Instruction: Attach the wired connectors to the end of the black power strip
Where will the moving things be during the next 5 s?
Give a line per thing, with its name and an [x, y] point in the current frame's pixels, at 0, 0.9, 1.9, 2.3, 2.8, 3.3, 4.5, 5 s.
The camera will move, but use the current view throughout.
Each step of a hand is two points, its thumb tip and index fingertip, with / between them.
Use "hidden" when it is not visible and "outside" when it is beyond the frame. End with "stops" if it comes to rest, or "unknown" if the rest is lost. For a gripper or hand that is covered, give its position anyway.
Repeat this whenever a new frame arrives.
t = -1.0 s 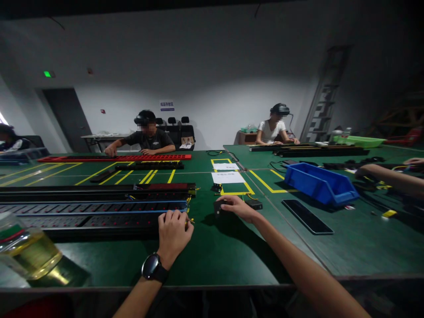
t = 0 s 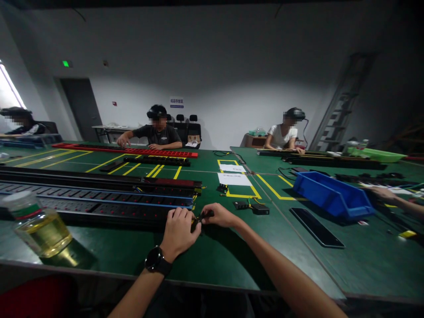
small black wired connector: [203, 216] [201, 216] [242, 193] [238, 196] stops
small black wired connector: [241, 205] [241, 205] hidden hidden [243, 202] [225, 207] [206, 218] [198, 218]
right hand: [202, 223]/[201, 219] [200, 220]/[198, 217] [244, 192]/[244, 193] [246, 195]/[246, 190] [240, 200]/[240, 202] [224, 204]/[228, 205] [204, 225]/[201, 222] [201, 217]/[197, 215]

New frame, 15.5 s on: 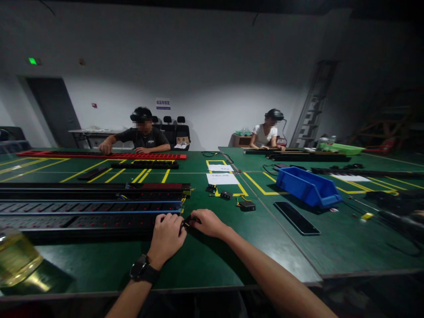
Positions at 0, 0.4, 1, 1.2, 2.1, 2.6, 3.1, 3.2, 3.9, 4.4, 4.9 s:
left hand: [182, 226]/[183, 225] [182, 226]/[184, 225] [181, 225]/[186, 217] [181, 225]/[187, 220] [183, 222]/[184, 215] [183, 221]/[184, 215] [182, 221]/[183, 218] [182, 221]/[183, 218] [183, 219]/[188, 216] [183, 220]/[187, 220] [179, 203]/[178, 207]
right hand: [192, 223]/[192, 223] [192, 223]/[192, 223] [192, 223]/[193, 223] [192, 223]/[192, 223] [238, 200]/[236, 200] [227, 204]/[224, 205] [222, 209]/[217, 208] [219, 208]/[217, 209] [189, 217]/[188, 219] [188, 218]/[187, 217] [206, 197]/[204, 198]

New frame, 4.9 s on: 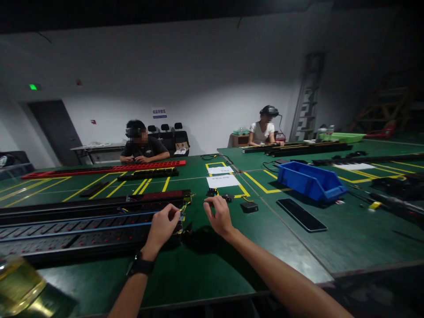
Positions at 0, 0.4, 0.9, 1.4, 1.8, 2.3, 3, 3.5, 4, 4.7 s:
black box module with yellow wire: [250, 207] [250, 207] [250, 207] [250, 207] [250, 207] [250, 207] [250, 207] [250, 207] [246, 208] [235, 205]
right hand: [206, 203]/[205, 204] [205, 205]/[203, 209] [205, 206]/[204, 213] [203, 208]/[203, 214] [203, 208]/[203, 216] [203, 209]/[203, 216] [204, 209]/[205, 216] [220, 200]/[221, 200] [240, 201]/[242, 201] [229, 201]/[229, 203]

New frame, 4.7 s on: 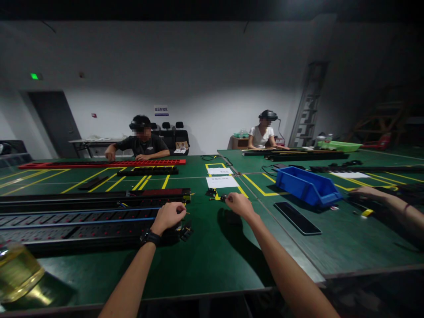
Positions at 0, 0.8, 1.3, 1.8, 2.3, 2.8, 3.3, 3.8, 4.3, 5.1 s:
black box module with yellow wire: [233, 205] [224, 207] [210, 209] [191, 217] [190, 217] [188, 216] stops
left hand: [185, 211]/[185, 213] [182, 206]/[183, 212] [182, 207]/[182, 211] [184, 211]/[185, 212] [184, 211]/[185, 213] [183, 206]/[183, 213] [182, 205]/[183, 213] [180, 203]/[181, 212] [179, 201]/[181, 210] [180, 200]/[181, 201]
right hand: [227, 201]/[227, 203] [223, 199]/[224, 203] [211, 203]/[210, 206] [195, 216]/[191, 213] [195, 211]/[188, 210] [193, 209]/[186, 208] [191, 208]/[184, 210] [216, 204]/[212, 197] [211, 208]/[207, 206] [195, 205]/[190, 204]

